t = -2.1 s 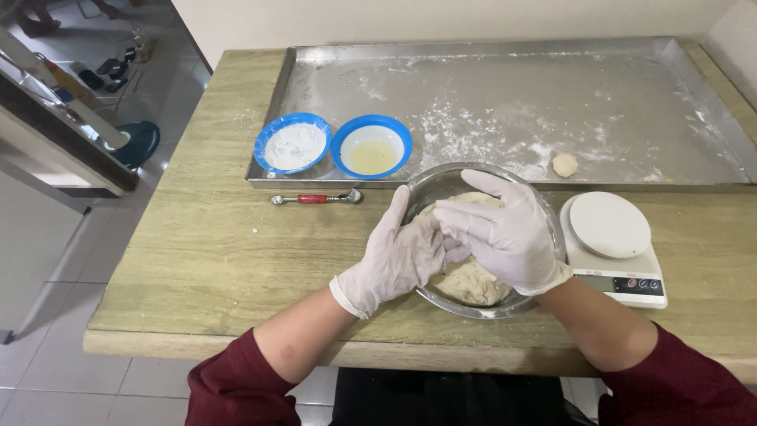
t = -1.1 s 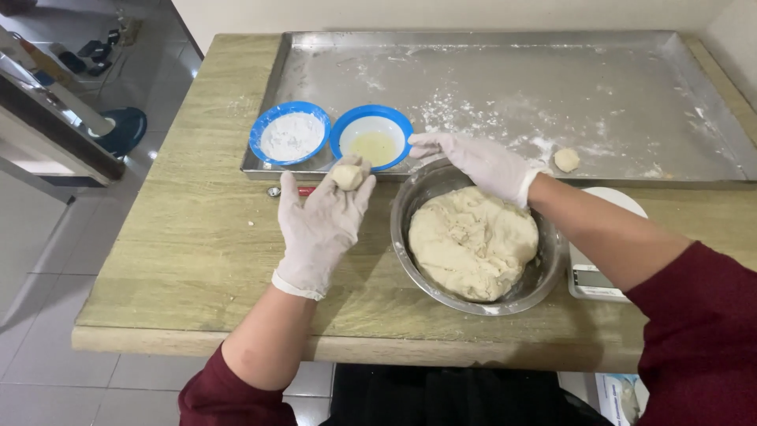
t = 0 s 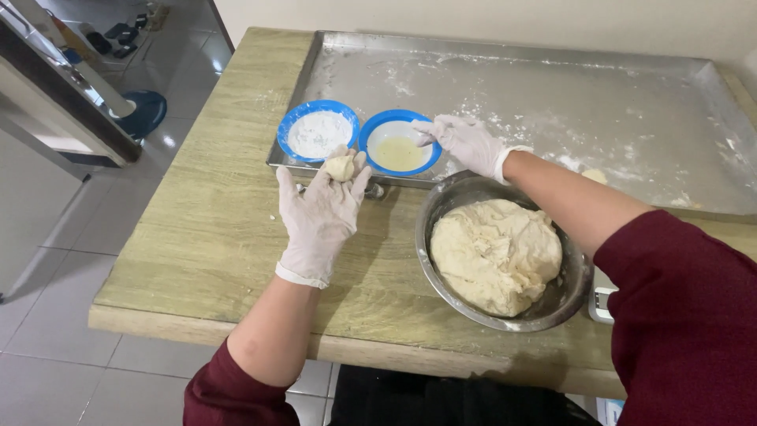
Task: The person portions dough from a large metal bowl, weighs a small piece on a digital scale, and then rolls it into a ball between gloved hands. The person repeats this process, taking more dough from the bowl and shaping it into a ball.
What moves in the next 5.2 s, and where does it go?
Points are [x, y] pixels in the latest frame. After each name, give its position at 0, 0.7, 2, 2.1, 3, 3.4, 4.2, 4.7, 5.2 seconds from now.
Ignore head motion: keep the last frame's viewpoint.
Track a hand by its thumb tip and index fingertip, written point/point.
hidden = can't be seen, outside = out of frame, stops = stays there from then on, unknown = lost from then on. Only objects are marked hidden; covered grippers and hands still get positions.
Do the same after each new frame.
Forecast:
small piece of dough: [339, 167] [496, 192] [495, 212] [497, 211] [520, 212] [466, 236] [469, 233] [467, 233] [496, 238]
left hand: [278, 166]/[344, 148] [401, 149]/[524, 170] [404, 168]/[515, 188] [403, 168]/[515, 186] [446, 173]/[538, 204] [442, 171]/[508, 177] [437, 172]/[509, 169] [455, 178]/[510, 187] [434, 170]/[509, 175]
right hand: [432, 134]/[415, 133] [523, 302]/[472, 220] [499, 319]/[462, 250] [500, 333]/[451, 263] [504, 220]/[507, 191] [474, 247]/[471, 223] [496, 280]/[458, 214] [470, 271]/[457, 204] [511, 280]/[476, 196]

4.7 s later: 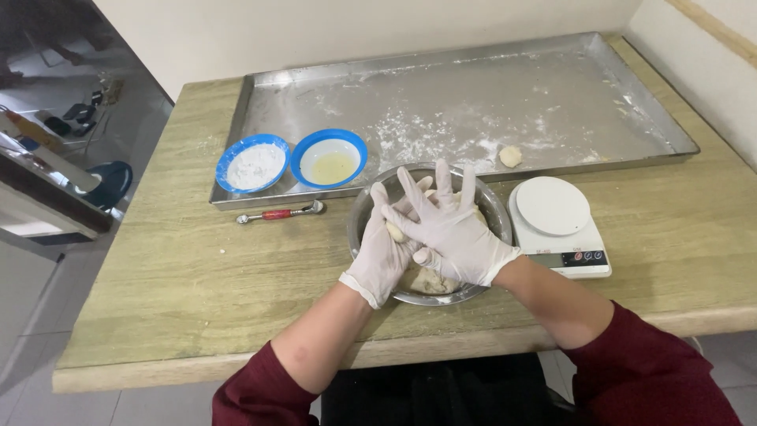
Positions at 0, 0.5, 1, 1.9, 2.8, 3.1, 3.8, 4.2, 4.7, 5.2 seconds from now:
small piece of dough: [397, 230] [416, 228] hidden hidden [414, 222] [415, 220] [418, 214] hidden hidden hidden
left hand: [377, 183]/[429, 181] [353, 180]/[421, 171] [340, 175]/[412, 155] [334, 185]/[396, 177] [355, 208]/[398, 193] [318, 194]/[390, 149] [343, 182]/[428, 166] [324, 187]/[412, 164] [315, 184]/[405, 159] [315, 184]/[398, 159]
right hand: [403, 263]/[381, 206] [424, 261]/[387, 194] [386, 293]/[355, 215] [375, 276]/[353, 213] [392, 244]/[376, 184] [386, 276]/[361, 225] [402, 231]/[394, 172] [396, 244]/[378, 199] [392, 250]/[373, 204] [387, 265]/[363, 220]

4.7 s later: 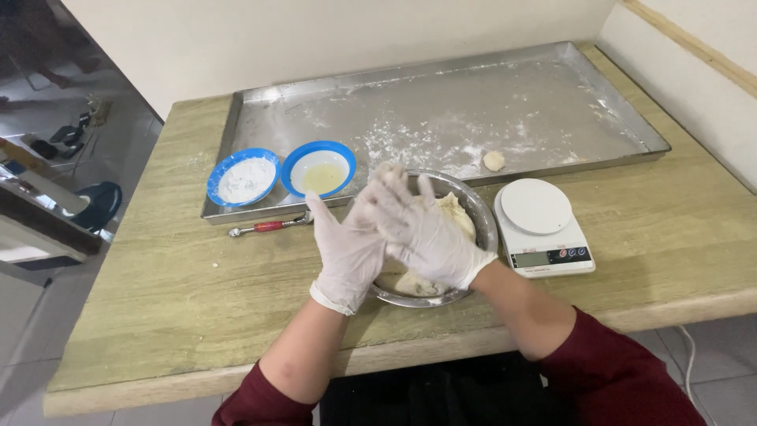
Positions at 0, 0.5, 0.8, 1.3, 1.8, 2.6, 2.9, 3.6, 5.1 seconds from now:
left hand: [304, 194]/[390, 166] [303, 194]/[383, 166] [367, 251]/[357, 200] [345, 202]/[401, 171] [341, 204]/[409, 185] [332, 230]/[370, 173] [338, 195]/[422, 182] [349, 240]/[368, 198] [364, 232]/[408, 202]
right hand: [382, 255]/[361, 211] [377, 269]/[352, 227] [373, 273]/[349, 229] [379, 253]/[364, 204] [389, 231]/[378, 180] [358, 311]/[324, 274] [399, 224]/[390, 173] [367, 279]/[349, 226] [396, 218]/[391, 166]

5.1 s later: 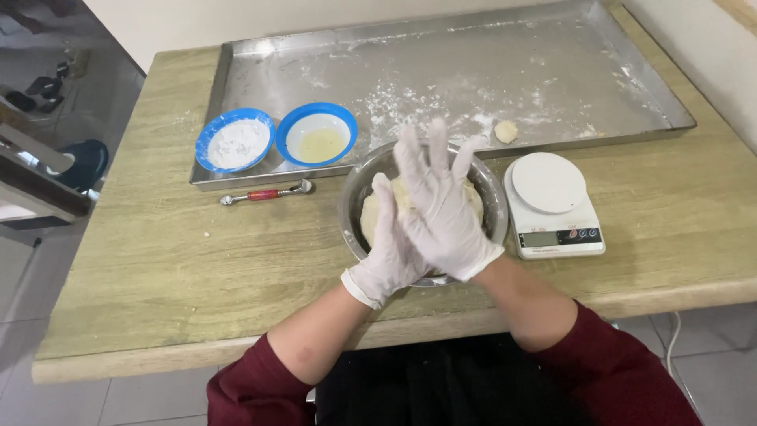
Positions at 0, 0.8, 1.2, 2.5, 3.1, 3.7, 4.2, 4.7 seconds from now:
left hand: [367, 206]/[416, 176] [304, 163]/[402, 134] [309, 163]/[404, 132] [340, 161]/[424, 156] [319, 164]/[396, 138] [299, 164]/[376, 126] [298, 164]/[378, 126] [292, 167]/[381, 130]
right hand: [404, 193]/[401, 135] [379, 248]/[376, 186] [367, 269]/[354, 215] [399, 239]/[385, 162] [387, 240]/[370, 188] [381, 271]/[357, 208] [379, 275]/[351, 212] [369, 284]/[341, 218]

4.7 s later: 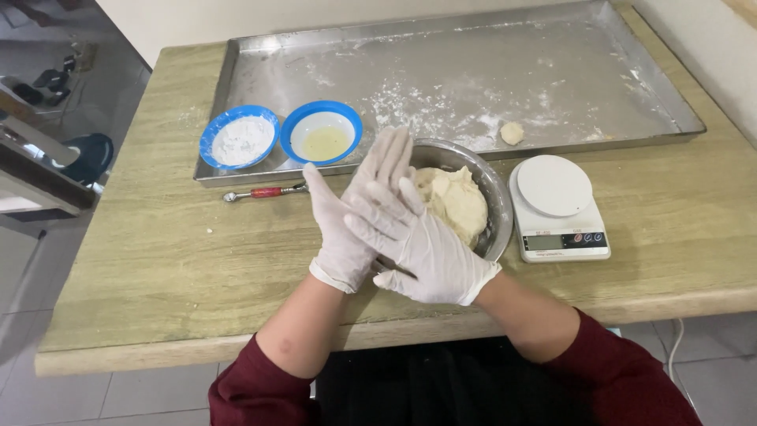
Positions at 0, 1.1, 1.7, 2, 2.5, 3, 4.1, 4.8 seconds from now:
small piece of dough: hidden hidden hidden hidden hidden hidden [356, 166] [424, 165]
left hand: [298, 165]/[388, 130] [297, 162]/[395, 132] [298, 158]/[397, 132] [338, 164]/[423, 148] [346, 165]/[429, 153] [308, 165]/[403, 134] [285, 149]/[375, 116] [385, 157]/[385, 146]
right hand: [373, 284]/[345, 217] [365, 301]/[339, 234] [373, 284]/[352, 215] [380, 261]/[372, 186] [383, 259]/[371, 190] [379, 262]/[362, 197] [365, 220]/[336, 176] [410, 178]/[395, 155]

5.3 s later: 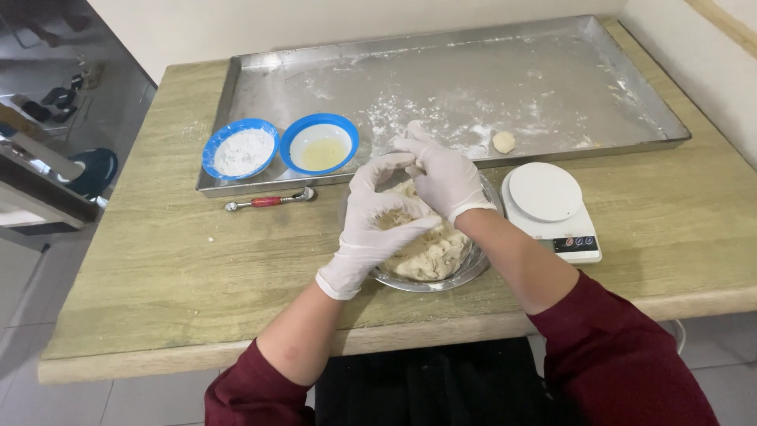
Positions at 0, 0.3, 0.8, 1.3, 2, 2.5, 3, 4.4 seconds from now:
small piece of dough: [415, 169] hidden hidden hidden [377, 218] [373, 211] [379, 212] hidden
left hand: [442, 220]/[432, 203] [455, 233]/[437, 178] [454, 235]/[445, 220] [431, 217]/[422, 186] [330, 161]/[388, 146] [321, 178]/[385, 145] [311, 171]/[389, 133] [293, 171]/[378, 132]
right hand: [406, 171]/[399, 151] [416, 169]/[410, 133] [411, 166]/[402, 144] [400, 160]/[388, 143] [364, 233]/[348, 171] [382, 255]/[355, 196] stops

